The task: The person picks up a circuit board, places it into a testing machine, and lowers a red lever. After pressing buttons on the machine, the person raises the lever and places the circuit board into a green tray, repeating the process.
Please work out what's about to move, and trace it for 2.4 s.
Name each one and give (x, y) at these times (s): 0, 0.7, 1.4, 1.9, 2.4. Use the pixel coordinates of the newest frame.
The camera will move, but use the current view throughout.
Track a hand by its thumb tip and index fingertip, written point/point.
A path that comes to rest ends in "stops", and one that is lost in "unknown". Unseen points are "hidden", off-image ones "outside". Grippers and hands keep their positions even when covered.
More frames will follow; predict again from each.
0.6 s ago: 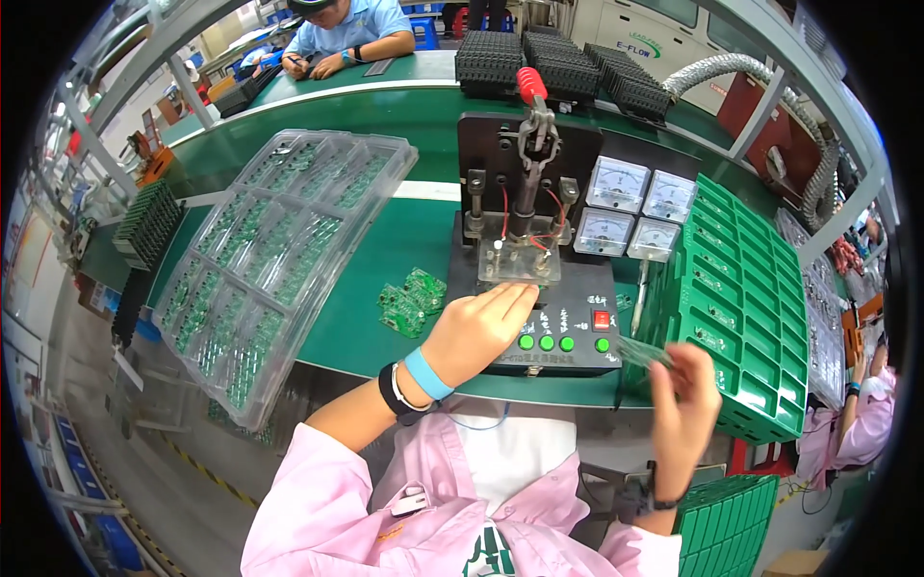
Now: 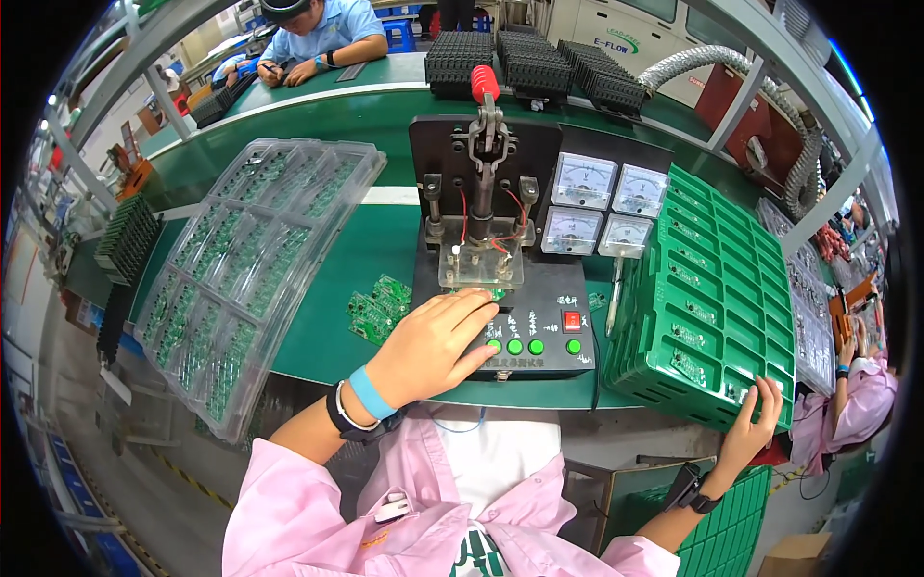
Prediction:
red-handled lever: (485, 84) (487, 220) (478, 240) (506, 84) (503, 88)
left hand: (491, 344)/(492, 308) (496, 314)/(523, 277) (438, 341)/(435, 276) (436, 345)/(435, 266) (366, 346)/(366, 330)
right hand: (757, 390)/(760, 382) (604, 398)/(608, 384) (501, 391)/(502, 354) (457, 243)/(453, 187) (521, 299)/(522, 282)

